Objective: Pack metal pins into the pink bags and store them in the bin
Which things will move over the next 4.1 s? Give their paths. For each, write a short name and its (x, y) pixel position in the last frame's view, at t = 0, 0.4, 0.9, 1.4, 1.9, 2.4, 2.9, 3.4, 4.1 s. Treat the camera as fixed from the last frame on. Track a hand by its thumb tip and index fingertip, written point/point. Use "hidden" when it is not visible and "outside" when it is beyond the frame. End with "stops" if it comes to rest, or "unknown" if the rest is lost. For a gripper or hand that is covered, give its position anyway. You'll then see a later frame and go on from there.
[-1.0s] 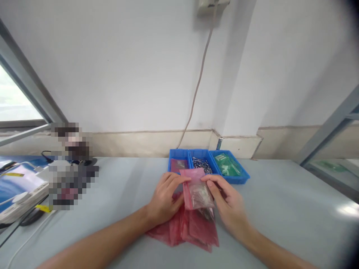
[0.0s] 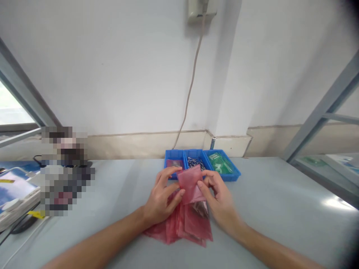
pink bag of metal pins: (191, 185) (191, 190) (192, 178) (189, 186) (188, 182) (188, 181) (191, 194) (186, 167) (175, 159)
left hand: (180, 190)/(183, 190) (182, 192)/(183, 199) (175, 189)/(188, 184) (175, 185)/(187, 177) (179, 181)/(177, 187) (181, 186)/(180, 188) (187, 200)/(186, 198) (178, 183)/(182, 175) (174, 176)/(174, 165)
right hand: (201, 181)/(199, 176) (199, 181)/(199, 181) (203, 180)/(197, 184) (199, 180)/(196, 185) (200, 183)/(194, 184) (197, 183)/(204, 196) (197, 179)/(201, 181) (202, 177)/(196, 174) (200, 180)/(196, 177)

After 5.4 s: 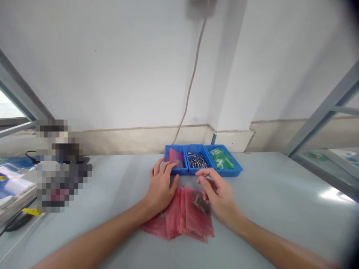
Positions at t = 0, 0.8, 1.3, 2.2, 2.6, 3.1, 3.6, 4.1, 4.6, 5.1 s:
pink bag of metal pins: (198, 211) (198, 211) (197, 214) (192, 206) (191, 178) (188, 177) (190, 177) (190, 178) stops
left hand: (175, 175)/(177, 165) (175, 176)/(177, 167) (183, 187)/(188, 184) (184, 190)/(192, 186) (182, 182)/(182, 181) (182, 182)/(182, 181) (183, 184)/(183, 181) (183, 185)/(183, 181) (183, 185)/(183, 182) (182, 184)/(181, 184)
right hand: (200, 176)/(197, 176) (194, 184)/(190, 182) (194, 187)/(191, 193) (197, 180)/(190, 174) (200, 175)/(192, 177) (197, 179)/(195, 183) (198, 180)/(197, 187) (198, 180)/(195, 186) (197, 182)/(197, 189) (199, 179)/(195, 182)

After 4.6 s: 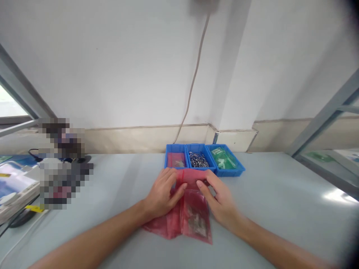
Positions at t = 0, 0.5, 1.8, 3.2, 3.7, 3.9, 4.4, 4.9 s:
pink bag of metal pins: (192, 179) (192, 178) (196, 184) (193, 180) (195, 181) (182, 162) (177, 158) (177, 158)
left hand: (185, 184)/(185, 182) (184, 184)/(183, 184) (182, 189)/(191, 186) (185, 188)/(185, 186) (189, 196)/(191, 189) (178, 175)/(181, 165) (177, 167)/(177, 159) (179, 171)/(178, 157)
right hand: (200, 181)/(199, 188) (201, 179)/(197, 182) (205, 173)/(204, 173) (203, 176)/(201, 183) (203, 171)/(202, 182) (205, 169)/(201, 181) (201, 173)/(196, 184) (200, 174)/(195, 184)

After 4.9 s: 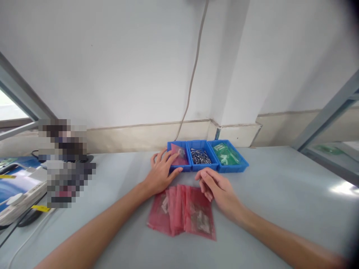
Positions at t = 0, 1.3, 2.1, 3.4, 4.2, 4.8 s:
pink bag of metal pins: (200, 214) (200, 212) (201, 200) (197, 183) (190, 174) (188, 173)
left hand: (180, 168)/(180, 154) (180, 169)/(183, 164) (187, 185)/(202, 182) (188, 184)/(191, 185) (184, 175)/(182, 179) (185, 175)/(180, 182)
right hand: (202, 171)/(197, 181) (190, 192)/(195, 191) (201, 171)/(204, 180) (195, 175)/(196, 181) (195, 174)/(200, 177) (196, 173)/(198, 177)

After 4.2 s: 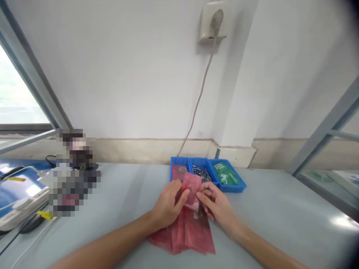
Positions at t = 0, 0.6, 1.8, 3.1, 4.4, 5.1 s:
pink bag of metal pins: (192, 191) (190, 189) (194, 193) (197, 192) (201, 193) (196, 190)
left hand: (187, 191)/(184, 195) (187, 191)/(183, 198) (188, 200)/(195, 196) (187, 200)/(200, 194) (190, 201)/(199, 195) (189, 195)/(184, 176)
right hand: (197, 191)/(200, 194) (198, 190)/(199, 194) (201, 191)/(199, 196) (208, 192)/(203, 193) stops

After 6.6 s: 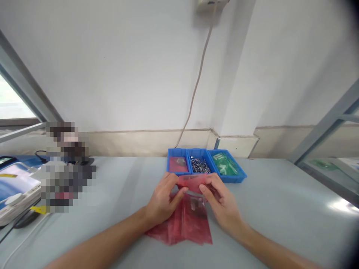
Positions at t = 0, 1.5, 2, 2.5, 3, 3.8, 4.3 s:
pink bag of metal pins: (194, 183) (194, 183) (192, 186) (194, 187) (191, 180) (197, 187) (185, 163)
left hand: (184, 187)/(182, 190) (177, 187)/(192, 179) (178, 185)/(189, 183) (179, 187)/(187, 184) (183, 187)/(187, 185) (188, 195)/(191, 195) (175, 178)/(182, 167)
right hand: (202, 185)/(201, 190) (200, 179)/(201, 183) (199, 180)/(205, 185) (201, 183)/(197, 183) (197, 184)/(196, 184) (203, 177)/(204, 177) (207, 175)/(201, 174)

